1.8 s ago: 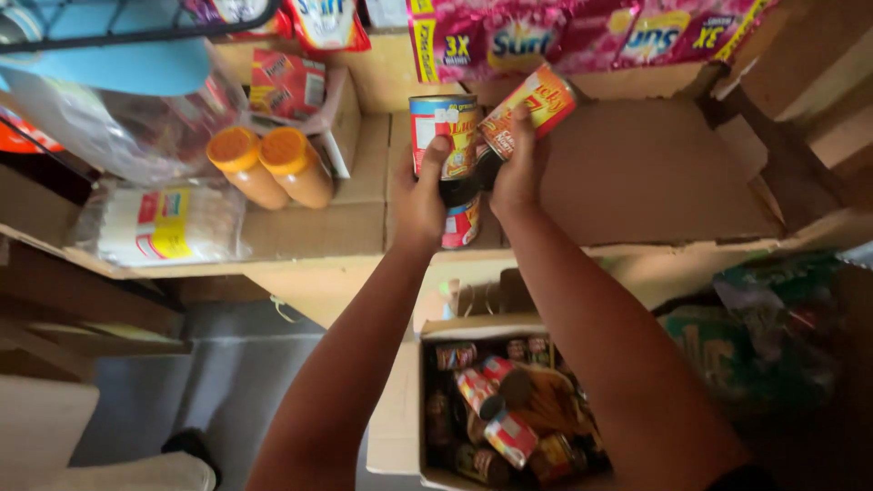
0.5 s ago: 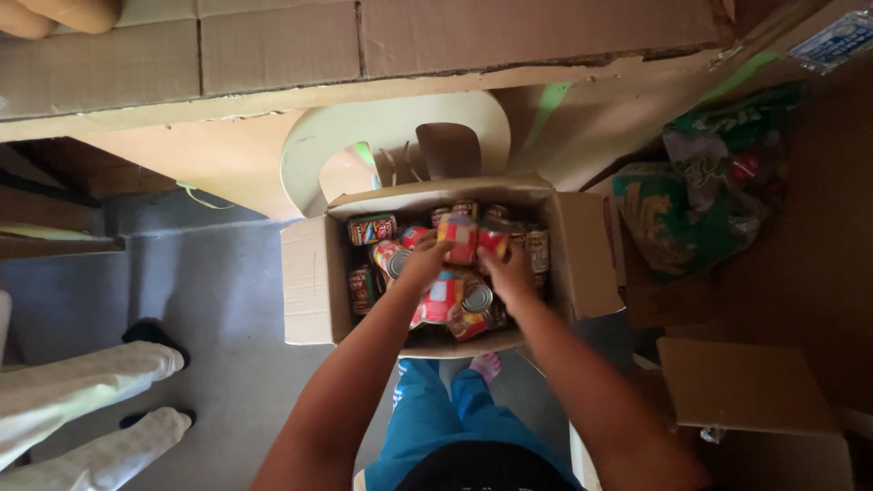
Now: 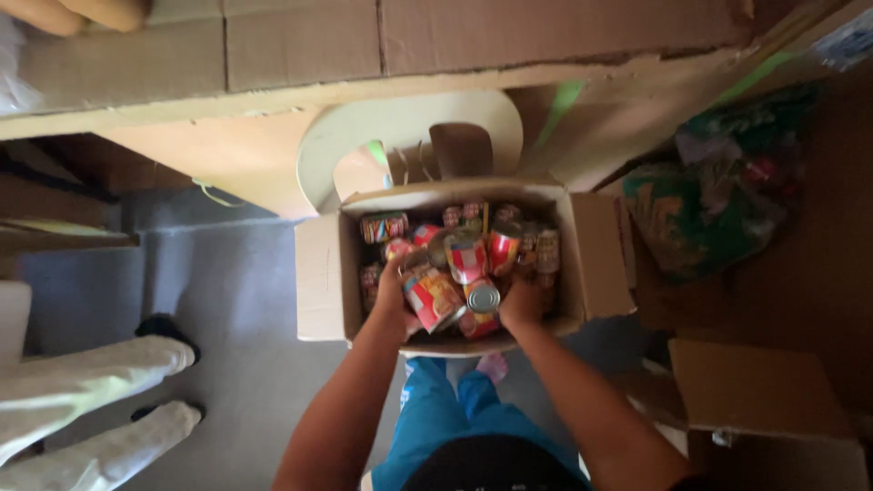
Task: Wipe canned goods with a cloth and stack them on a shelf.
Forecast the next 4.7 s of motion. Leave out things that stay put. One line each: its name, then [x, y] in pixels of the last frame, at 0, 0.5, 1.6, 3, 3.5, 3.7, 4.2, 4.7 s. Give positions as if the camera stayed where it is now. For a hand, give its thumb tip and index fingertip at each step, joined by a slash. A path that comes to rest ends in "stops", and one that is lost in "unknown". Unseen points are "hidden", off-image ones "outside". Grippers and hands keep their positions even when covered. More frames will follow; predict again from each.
orange cloth: hidden [509, 277] [529, 255] [550, 179] [624, 176] [601, 134] [552, 134] [521, 238]
wide red Lucky 7 can: [432, 296] [439, 278] [485, 306] [485, 222] [503, 168] [494, 184] [479, 218] [455, 237]
left hand: [401, 252]/[430, 264] [426, 250]/[447, 253] [501, 310]/[517, 237] [493, 194]/[452, 144] [474, 119]/[506, 115] [427, 133]/[499, 133] [487, 220]/[444, 158] [492, 275]/[460, 196]
right hand: [500, 285]/[506, 277] [509, 265]/[504, 272] [542, 285]/[513, 220] [523, 180]/[512, 123] [590, 193]/[603, 148] [607, 136]/[608, 85] [617, 102]/[565, 70] [514, 247]/[533, 225]

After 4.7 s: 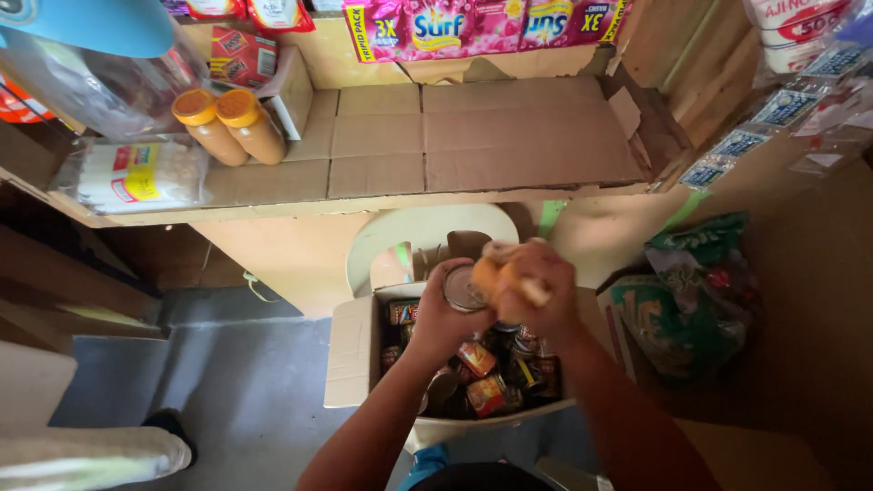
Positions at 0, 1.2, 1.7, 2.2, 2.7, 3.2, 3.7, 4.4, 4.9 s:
orange cloth: [505, 280] [514, 389] hidden hidden hidden hidden hidden hidden hidden
wide red Lucky 7 can: [465, 289] [453, 3] outside outside outside outside outside outside hidden
left hand: [489, 309]/[468, 262] [434, 71]/outside outside outside outside outside outside outside outside
right hand: [501, 286]/[511, 274] [443, 125]/outside unknown

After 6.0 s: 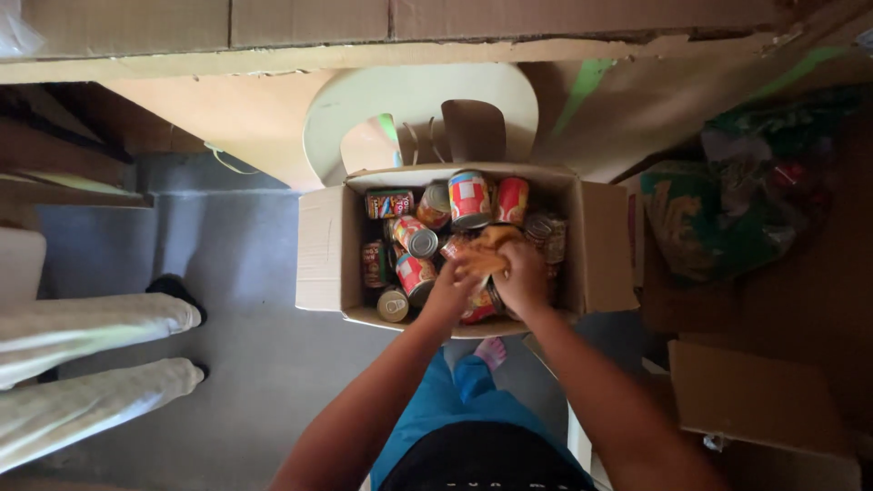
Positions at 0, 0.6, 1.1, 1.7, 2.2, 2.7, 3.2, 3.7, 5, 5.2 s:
orange cloth: [487, 252] [496, 209] [555, 238] [575, 213] [564, 357] [512, 445] hidden hidden hidden [461, 354]
wide red Lucky 7 can: [469, 199] [469, 199] [480, 194] [510, 217] [492, 284] [445, 262] [466, 266] [496, 270] [412, 219] [403, 214]
left hand: [477, 273]/[470, 263] [482, 221]/[466, 213] [499, 203]/[478, 199] [531, 250]/[512, 187] [500, 299]/[500, 224] [474, 283]/[452, 203] [470, 221]/[488, 192] [474, 245]/[450, 171] [389, 199]/[415, 187] [360, 188]/[389, 184]
right hand: [495, 269]/[500, 256] [552, 229]/[520, 219] [560, 228]/[553, 228] [544, 209]/[543, 191] [522, 198]/[545, 176] [495, 249]/[512, 220] [422, 298]/[432, 251] [591, 216]/[530, 182] [423, 260]/[427, 232] [460, 243]/[470, 221]

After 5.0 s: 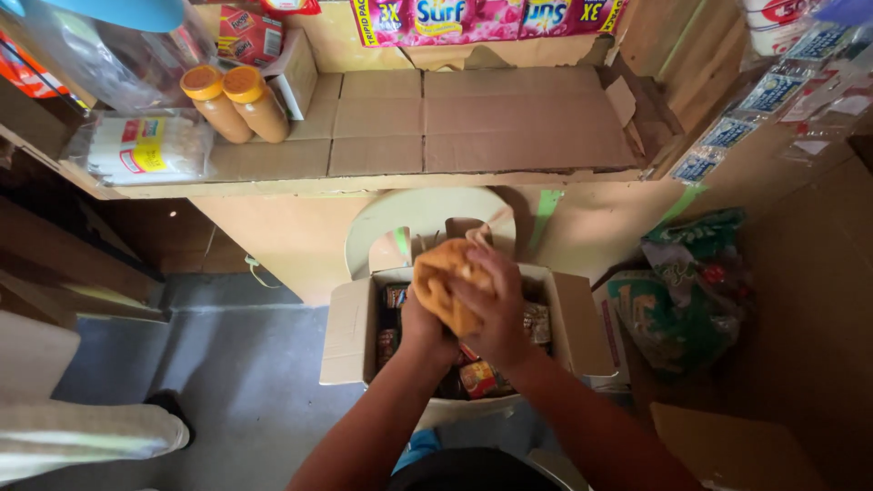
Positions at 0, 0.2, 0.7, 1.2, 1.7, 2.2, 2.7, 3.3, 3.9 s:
orange cloth: [450, 280] [488, 288] [470, 325] stops
wide red Lucky 7 can: [443, 284] [436, 284] [438, 259] outside outside outside outside outside outside
left hand: [428, 272]/[443, 269] [407, 271]/[424, 272] [450, 267]/[439, 219] [431, 62]/outside unknown
right hand: [454, 297]/[458, 272] [472, 310]/[479, 291] [481, 259]/[450, 221] [445, 35]/outside outside outside outside outside outside

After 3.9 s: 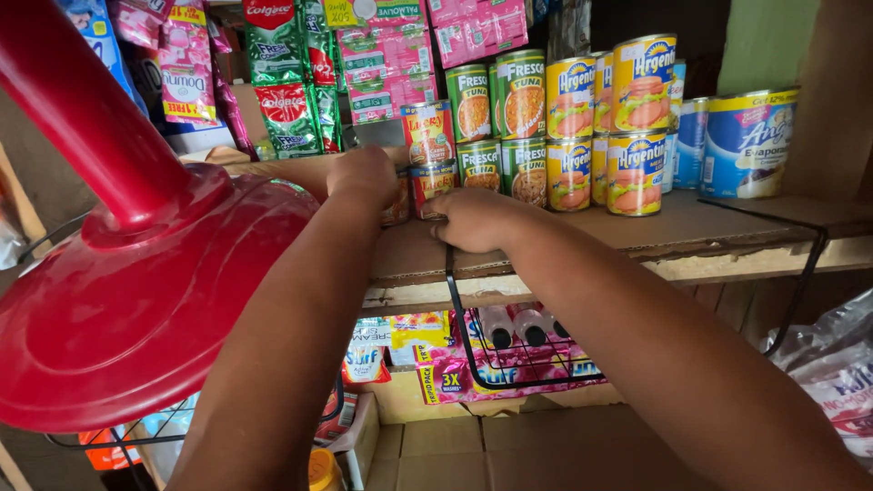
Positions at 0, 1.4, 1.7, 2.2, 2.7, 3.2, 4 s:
left hand: [384, 167]/[376, 157] outside outside outside outside outside outside
right hand: [434, 233]/[423, 207] outside outside outside outside outside outside

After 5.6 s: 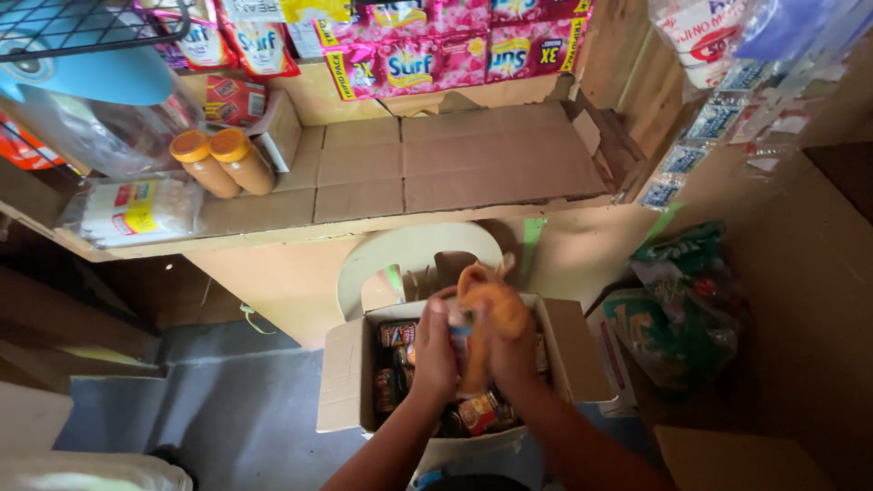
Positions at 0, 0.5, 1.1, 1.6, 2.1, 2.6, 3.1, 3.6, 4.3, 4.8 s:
orange cloth: [490, 308] [465, 376] stops
wide red Lucky 7 can: [460, 331] [430, 316] [411, 120] outside outside outside outside outside hidden hidden
left hand: [442, 301]/[460, 289] [392, 289]/[418, 280] [412, 180]/[368, 69] outside outside outside outside outside outside [451, 278]/[451, 269]
right hand: [471, 305]/[478, 288] [463, 331]/[462, 320] [414, 201]/[431, 93] outside outside outside outside outside outside [461, 280]/[462, 269]

